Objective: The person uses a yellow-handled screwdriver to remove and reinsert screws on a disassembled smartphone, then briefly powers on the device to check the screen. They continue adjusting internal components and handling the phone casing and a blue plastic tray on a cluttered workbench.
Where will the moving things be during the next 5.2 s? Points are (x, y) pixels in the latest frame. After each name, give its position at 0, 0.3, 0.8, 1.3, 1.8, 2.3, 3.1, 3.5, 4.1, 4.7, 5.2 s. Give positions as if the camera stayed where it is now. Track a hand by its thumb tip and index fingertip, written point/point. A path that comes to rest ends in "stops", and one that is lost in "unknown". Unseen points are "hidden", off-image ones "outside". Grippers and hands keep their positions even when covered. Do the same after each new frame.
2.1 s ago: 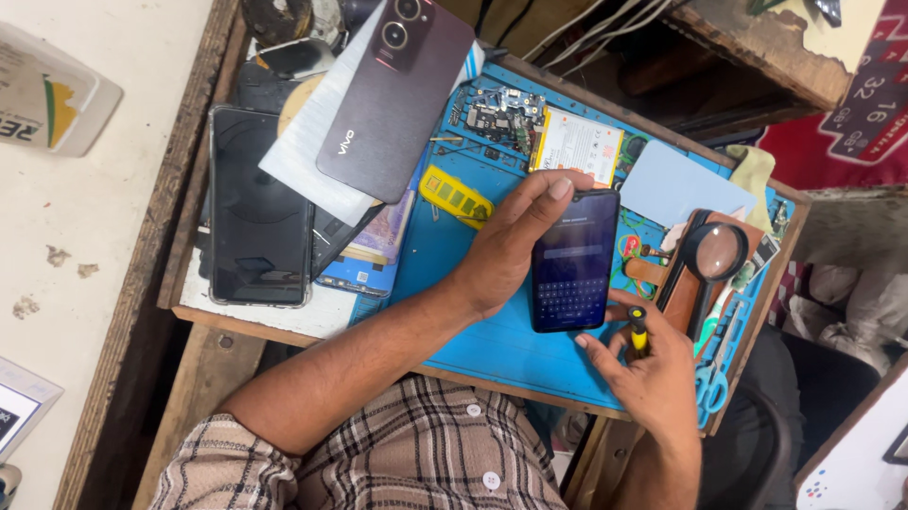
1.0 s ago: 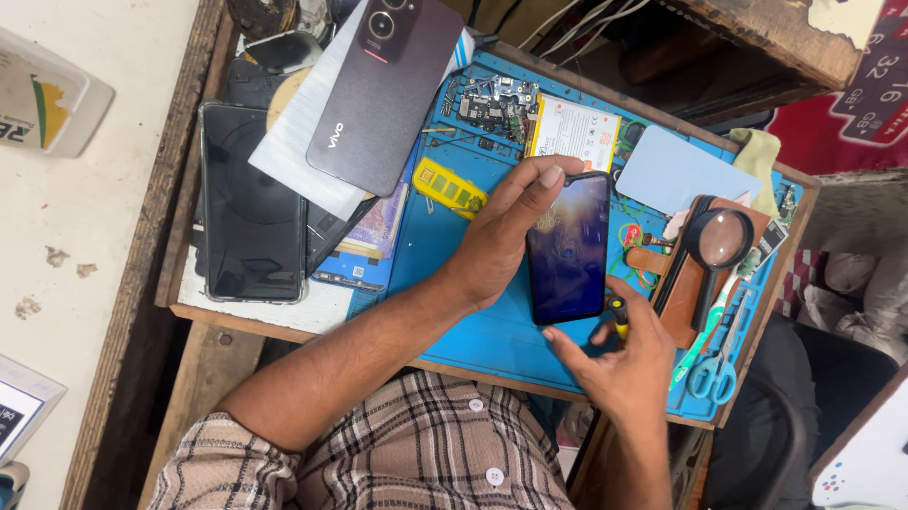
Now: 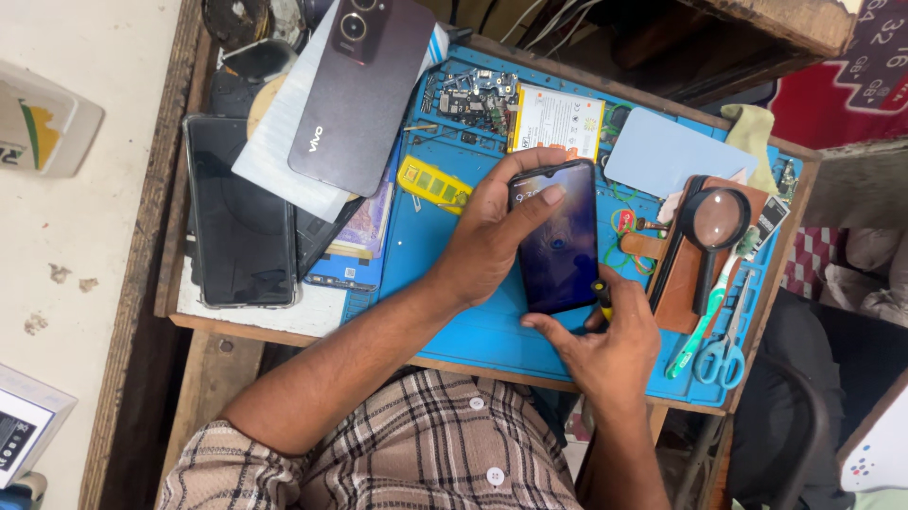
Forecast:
black smartphone with back cover removed: (555, 237) (560, 243) (574, 252) (582, 264) (577, 263) (574, 267) (564, 266) (527, 301) (520, 304) (519, 307) (515, 312)
yellow and black screwdriver: (606, 305) (620, 318) (650, 337) (636, 335) (633, 340) (631, 350) (642, 356) (598, 384) (580, 390) (681, 362) (681, 332)
left hand: (555, 195)/(565, 160) (559, 198)/(571, 162) (527, 169)/(572, 146) (574, 226)/(597, 171) (564, 216)/(597, 177) (560, 211)/(594, 178) (539, 200)/(570, 172) (496, 348)/(502, 237) (462, 341)/(495, 265) (455, 348)/(489, 256) (452, 347)/(458, 283)
right hand: (524, 319)/(600, 270) (570, 315)/(600, 273) (593, 334)/(617, 285) (582, 330)/(609, 287) (578, 333)/(605, 291) (573, 339)/(602, 298) (591, 345)/(611, 306) (587, 336)/(593, 325) (571, 351)/(574, 340) (684, 368)/(688, 334) (662, 337)/(709, 330)

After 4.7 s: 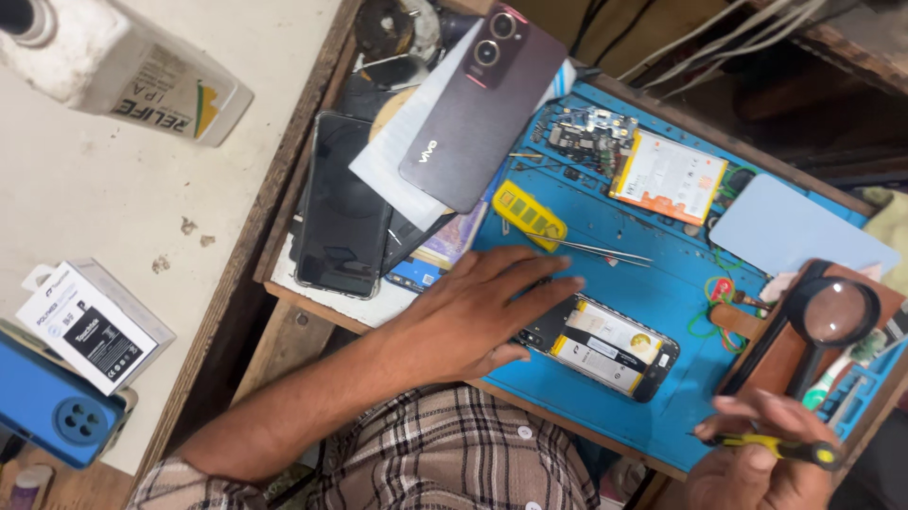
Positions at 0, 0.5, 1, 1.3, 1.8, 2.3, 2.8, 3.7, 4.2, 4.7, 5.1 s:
black smartphone with back cover removed: (593, 340) (587, 345) (596, 341) (604, 343) (621, 346) (615, 345) (617, 345) (629, 350) stops
yellow and black screwdriver: (763, 445) (768, 412) (783, 429) (822, 451) outside outside outside (753, 429) (779, 423) (774, 377) (772, 374)
left hand: (518, 366)/(571, 283) (513, 364)/(533, 303) (519, 359)/(537, 293) (531, 358)/(564, 296) (543, 357)/(578, 303) (540, 359)/(573, 299) (543, 359)/(575, 303) (687, 421)/(693, 397) (694, 392)/(692, 380) (683, 345)/(686, 335) (679, 350)/(680, 334)
right hand: (767, 452)/(778, 416) (743, 412)/(804, 418) (774, 414)/(892, 482) (812, 437)/outside outside outside (844, 506)/outside (759, 440)/(820, 449) (780, 426)/(854, 450) (759, 377)/(859, 413) (760, 366)/(853, 404)

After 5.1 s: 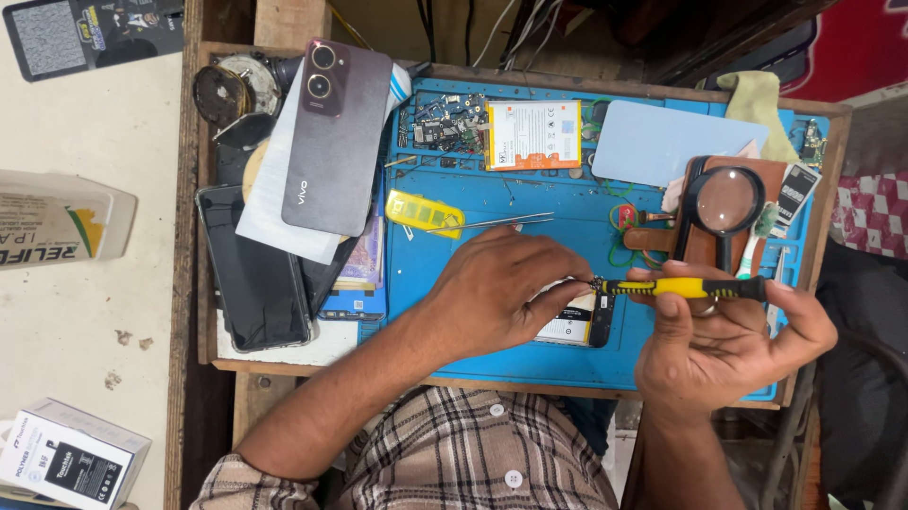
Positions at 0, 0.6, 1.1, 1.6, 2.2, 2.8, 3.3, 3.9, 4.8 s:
yellow and black screwdriver: (678, 288) (683, 290) (684, 293) (685, 292) (679, 290) (673, 295) (727, 335) (702, 329) (701, 328)
left hand: (582, 295)/(577, 280) (588, 319)/(591, 290) (591, 313)/(589, 293) (592, 306)/(593, 288) (581, 307)/(593, 296) (583, 313)/(587, 298) (564, 277)/(568, 283) stops
right hand: (666, 283)/(754, 291) (685, 299)/(751, 287) (685, 299)/(751, 291) (687, 298)/(748, 291) (677, 291)/(749, 289) (667, 295)/(744, 290) (725, 336)/(816, 367) (689, 328)/(784, 358) (694, 326)/(785, 354)

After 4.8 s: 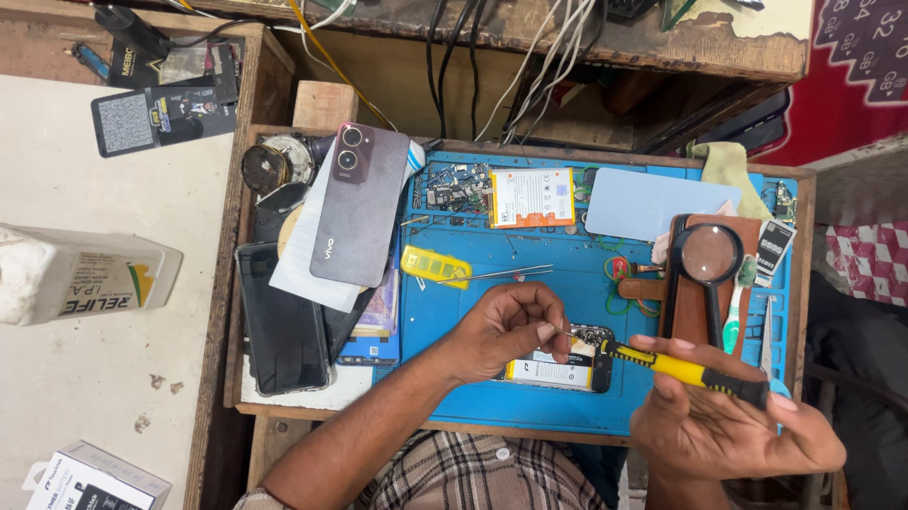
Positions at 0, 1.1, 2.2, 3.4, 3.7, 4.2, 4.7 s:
black smartphone with back cover removed: (541, 356) (522, 343) stops
yellow and black screwdriver: (678, 370) (697, 401) (691, 372) (641, 407) (633, 403) (635, 397) (631, 396)
left hand: (551, 330)/(554, 329) (560, 389)/(590, 343) (555, 383)/(581, 339) (562, 395)/(589, 324) (560, 395)/(589, 326) (557, 394)/(584, 327) (560, 394)/(582, 328)
right hand: (671, 368)/(756, 392) (691, 401)/(759, 429) (683, 371)/(755, 399) (624, 423)/(694, 431) (628, 422)/(681, 422) (621, 421)/(677, 408) (610, 421)/(669, 398)

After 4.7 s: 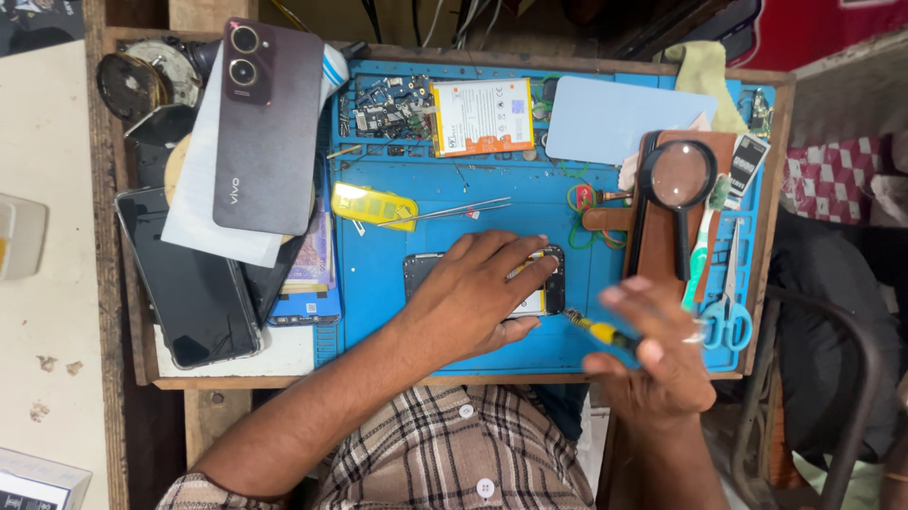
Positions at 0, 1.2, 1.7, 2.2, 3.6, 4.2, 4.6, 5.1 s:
yellow and black screwdriver: (603, 333) (602, 332) (664, 322) (699, 294) (672, 298) (672, 303) (714, 306) (687, 329)
left hand: (527, 331)/(550, 261) (554, 326)/(564, 236) (551, 325)/(562, 241) (586, 351)/(590, 310) (575, 307)/(570, 301) (574, 309)/(573, 305) (562, 301)/(562, 298) (532, 295)/(538, 289)
right hand: (579, 359)/(645, 336) (589, 350)/(637, 331) (642, 324)/(738, 329) (703, 307)/(761, 279) (659, 299)/(739, 295) (658, 305)/(736, 302) (702, 308)/(793, 312) (671, 322)/(774, 343)

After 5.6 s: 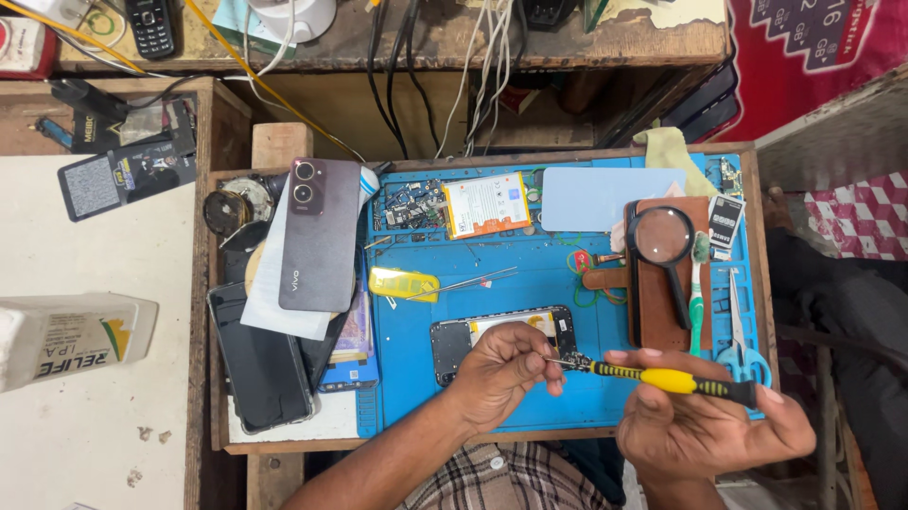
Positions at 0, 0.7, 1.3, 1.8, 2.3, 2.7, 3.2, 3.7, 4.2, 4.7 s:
yellow and black screwdriver: (667, 380) (659, 385) (653, 387) (669, 365) (677, 400) (631, 407) (599, 398) (603, 384) (609, 386) (603, 391)
left hand: (536, 359)/(545, 354) (540, 360)/(545, 354) (543, 359)/(546, 353) (550, 365)/(555, 353) (543, 402)/(545, 339) (539, 393)/(547, 323) (534, 398)/(542, 321) (463, 407)/(455, 326) (459, 400)/(447, 341) (461, 398)/(447, 338)
right hand: (648, 371)/(739, 378) (647, 376)/(732, 393) (643, 377)/(725, 399) (660, 360)/(746, 367) (675, 398)/(756, 419) (620, 404)/(675, 425) (576, 403)/(637, 402) (577, 403)/(649, 399) (588, 416)/(657, 398) (599, 408)/(655, 397)

